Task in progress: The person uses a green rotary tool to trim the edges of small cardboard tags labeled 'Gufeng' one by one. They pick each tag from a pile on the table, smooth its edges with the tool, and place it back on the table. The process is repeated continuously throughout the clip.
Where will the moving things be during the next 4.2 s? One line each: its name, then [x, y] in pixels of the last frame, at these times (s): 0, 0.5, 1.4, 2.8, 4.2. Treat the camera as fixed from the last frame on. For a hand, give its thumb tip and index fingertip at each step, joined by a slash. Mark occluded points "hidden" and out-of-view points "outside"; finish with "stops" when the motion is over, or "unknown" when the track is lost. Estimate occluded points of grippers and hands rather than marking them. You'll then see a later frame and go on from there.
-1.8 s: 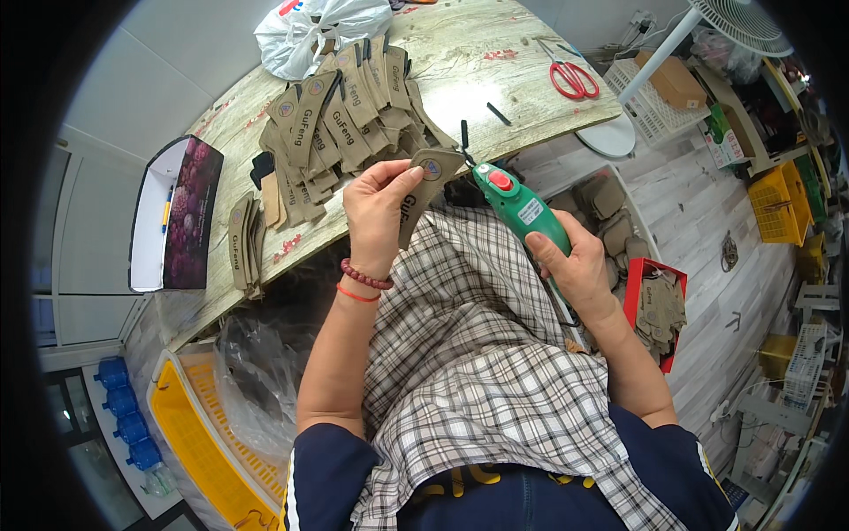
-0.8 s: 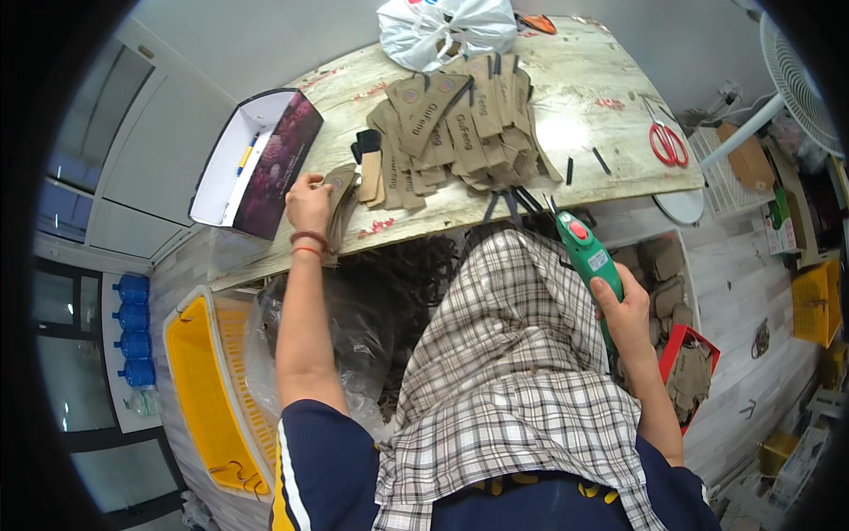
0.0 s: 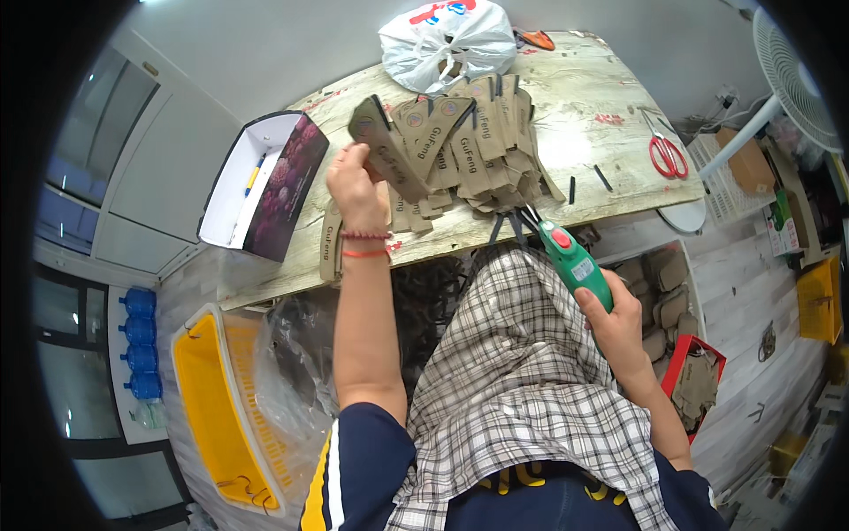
green rotary trimming tool: [574, 263] [605, 262] [615, 258] [571, 278] [586, 258]
brown GuFeng tag: [387, 151] [556, 209] [553, 245] [505, 259] hidden
brown GuFeng tag: hidden [382, 201] [382, 201] [382, 201] [472, 167]
left hand: [364, 146]/[366, 145] [541, 194]/[536, 190] [545, 224]/[547, 219] [504, 252]/[502, 250] [450, 155]/[447, 141]
right hand: [578, 291]/[584, 277] [605, 285]/[608, 279] [615, 282]/[618, 275] [578, 303]/[584, 289] [589, 285]/[596, 271]

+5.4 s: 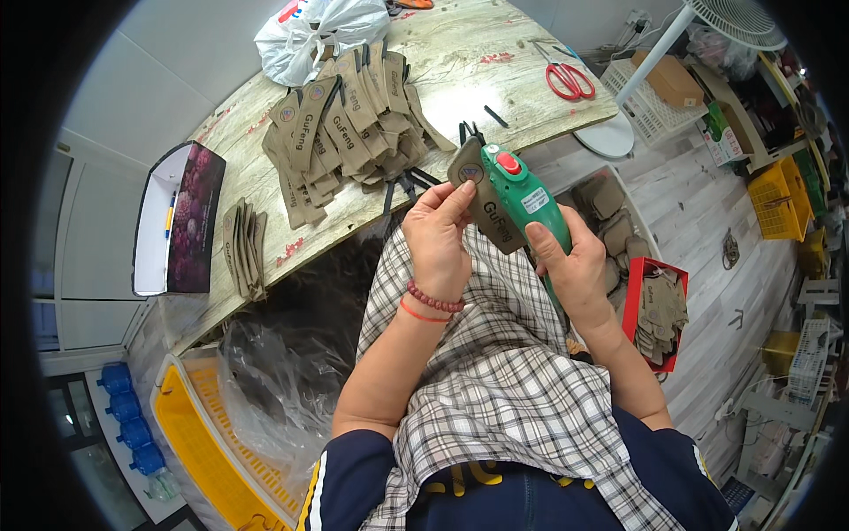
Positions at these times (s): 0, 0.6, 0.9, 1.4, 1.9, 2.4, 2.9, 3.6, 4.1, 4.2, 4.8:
green rotary trimming tool: [527, 199] [528, 206] [511, 214] [501, 223] [499, 214] [496, 194] [515, 201] [521, 203] [509, 211] [496, 213] [505, 213]
brown GuFeng tag: [486, 199] [440, 205] [408, 208] [236, 233] hidden hidden hidden hidden hidden hidden hidden
brown GuFeng tag: [308, 122] [308, 122] [308, 122] [308, 122] [318, 102] [417, 152] [462, 169] [435, 199] [407, 193] [403, 196] hidden
left hand: [466, 183]/[462, 181] [432, 180]/[434, 171] [410, 184]/[412, 177] [221, 222]/[217, 226] [319, 103]/[307, 98] [384, 134]/[385, 133] [442, 160]/[445, 157] [428, 171]/[431, 164] [406, 171]/[409, 166] [398, 177]/[400, 175] [245, 163]/[238, 162]
right hand: [529, 226]/[535, 217] [533, 236]/[541, 220] [519, 246]/[531, 220] [511, 247]/[516, 234] [508, 242]/[514, 228] [502, 220]/[510, 212] [518, 227]/[525, 220] [527, 233]/[534, 218] [518, 242]/[528, 219] [508, 242]/[517, 218] [514, 239]/[519, 228]

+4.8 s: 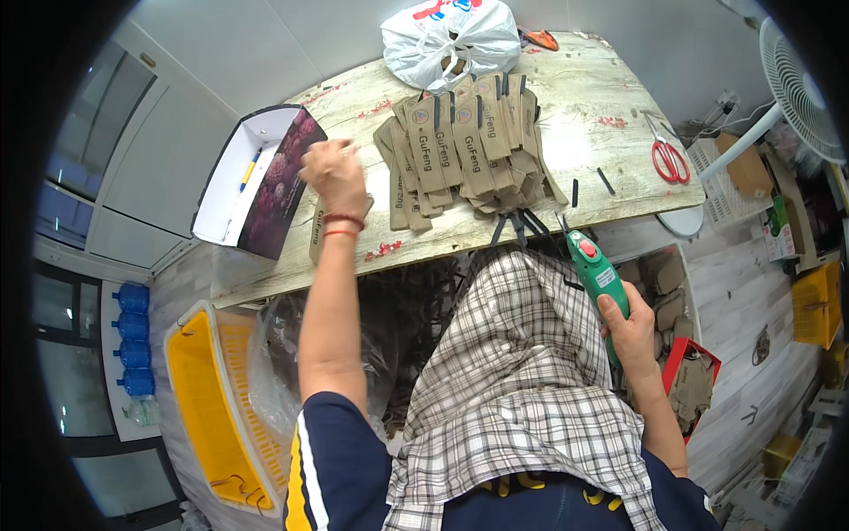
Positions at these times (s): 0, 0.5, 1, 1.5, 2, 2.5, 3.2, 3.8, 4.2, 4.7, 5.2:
green rotary trimming tool: [597, 272] [592, 261] [607, 265] [618, 259] [620, 265] [614, 268] [604, 272] [601, 272] stops
brown GuFeng tag: [426, 147] [464, 143] [565, 211] [584, 245] [558, 247] [539, 238] [330, 199] hidden hidden hidden hidden
brown GuFeng tag: hidden hidden hidden hidden hidden hidden hidden [403, 128] [401, 129] [378, 130] [546, 248]
left hand: [356, 148]/[350, 145] [453, 128]/[451, 126] [550, 191]/[551, 189] [575, 225]/[576, 223] [557, 222]/[561, 220] [543, 216]/[548, 214] [321, 176]/[320, 175] [411, 112]/[390, 127] [419, 126]/[394, 128] [388, 127]/[376, 121] [525, 213]/[523, 204]
right hand: [601, 297]/[603, 287] [593, 285]/[598, 274] [608, 287]/[609, 281] [619, 283]/[619, 278] [621, 289]/[623, 281] [616, 295]/[619, 284] [608, 297]/[609, 286] [605, 297]/[608, 289] [602, 299]/[606, 290] stops

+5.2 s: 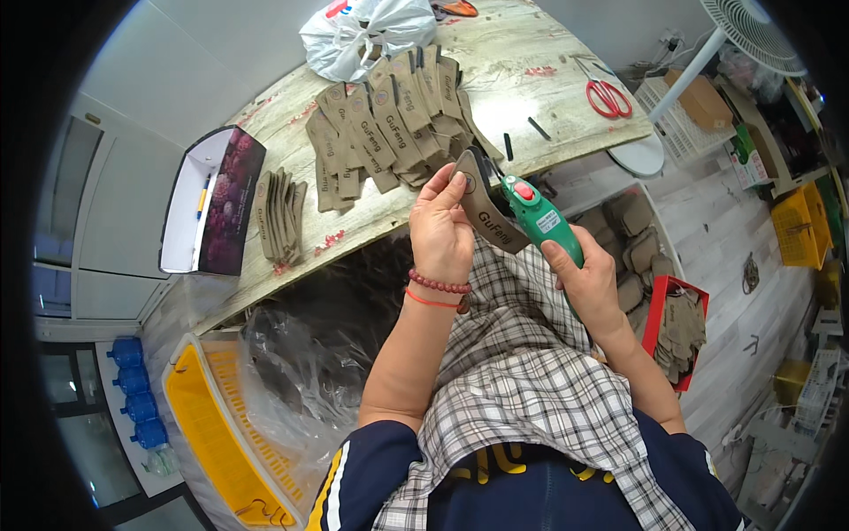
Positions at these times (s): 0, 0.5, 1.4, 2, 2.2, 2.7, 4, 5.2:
green rotary trimming tool: [541, 220] [546, 241] [542, 241] [552, 235] [554, 235] [552, 239] [521, 231] [529, 210]
brown GuFeng tag: [486, 206] [490, 217] [496, 214] [496, 232] [485, 231] [469, 213] [479, 225] hidden
brown GuFeng tag: [369, 134] [369, 134] [369, 134] [369, 134] [369, 134] [369, 134] [369, 134] [389, 140]
left hand: [455, 175]/[453, 167] [471, 204]/[467, 196] [482, 198]/[475, 196] [489, 207]/[489, 204] [484, 202]/[485, 198] [471, 199]/[471, 198] [473, 213]/[469, 206] [371, 121]/[369, 118]
right hand: [546, 244]/[552, 236] [550, 265]/[557, 260] [544, 266]/[556, 251] [557, 259]/[563, 247] [560, 261]/[566, 247] [559, 268]/[568, 245] [527, 258]/[537, 243] [534, 238]/[543, 227]

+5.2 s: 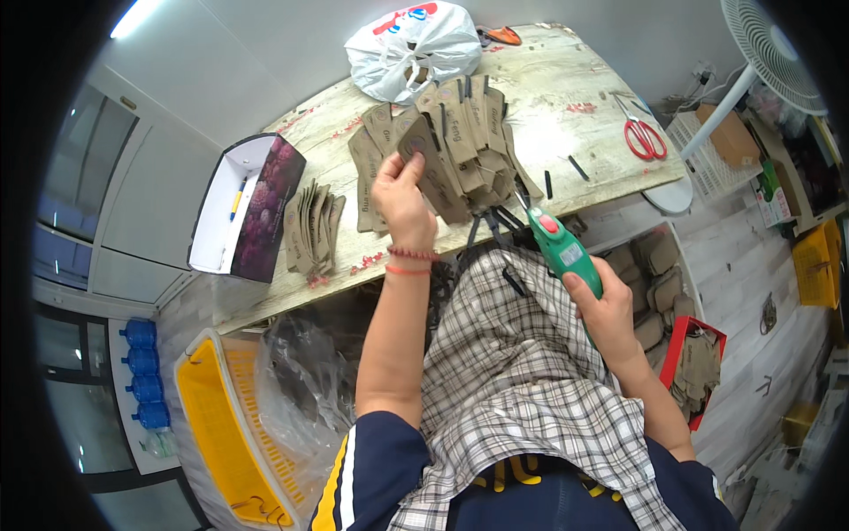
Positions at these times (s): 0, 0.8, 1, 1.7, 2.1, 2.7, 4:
green rotary trimming tool: [562, 251] [576, 249] [580, 245] [579, 260] [571, 262] [572, 264] [573, 254]
brown GuFeng tag: [431, 170] [533, 224] [543, 246] [491, 242] [326, 218] hidden hidden
brown GuFeng tag: [437, 159] [437, 159] [437, 159] [437, 159] [437, 159] [431, 146] [527, 210]
left hand: [416, 151]/[414, 147] [518, 213]/[524, 211] [526, 226]/[529, 224] [492, 220]/[497, 219] [327, 200]/[329, 197] [440, 140]/[415, 118] [508, 190]/[502, 191]
right hand: [566, 278]/[574, 267] [577, 276]/[585, 266] [580, 272]/[588, 261] [583, 288]/[592, 266] [575, 289]/[581, 273] [577, 288]/[583, 279] [574, 280]/[582, 268]

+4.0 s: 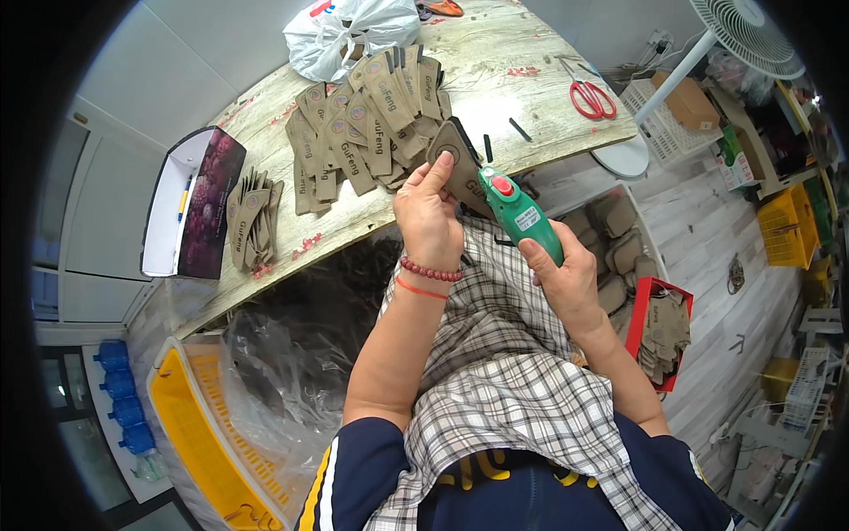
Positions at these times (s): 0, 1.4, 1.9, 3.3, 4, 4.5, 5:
green rotary trimming tool: [520, 216] [523, 227] [507, 239] [526, 192] [527, 218] stops
brown GuFeng tag: [463, 171] [429, 193] [416, 208] hidden hidden hidden hidden
brown GuFeng tag: hidden hidden hidden [421, 116] [479, 194] [462, 172] [483, 193]
left hand: [445, 154]/[440, 157] [427, 178]/[429, 179] [415, 199]/[414, 197] [396, 95]/[397, 96] [456, 167]/[456, 168] [439, 154]/[437, 154] [468, 176]/[467, 175]
right hand: [522, 243]/[531, 232] [531, 259]/[540, 238] [516, 269]/[525, 242] [529, 220]/[536, 210] [530, 242]/[535, 235] stops

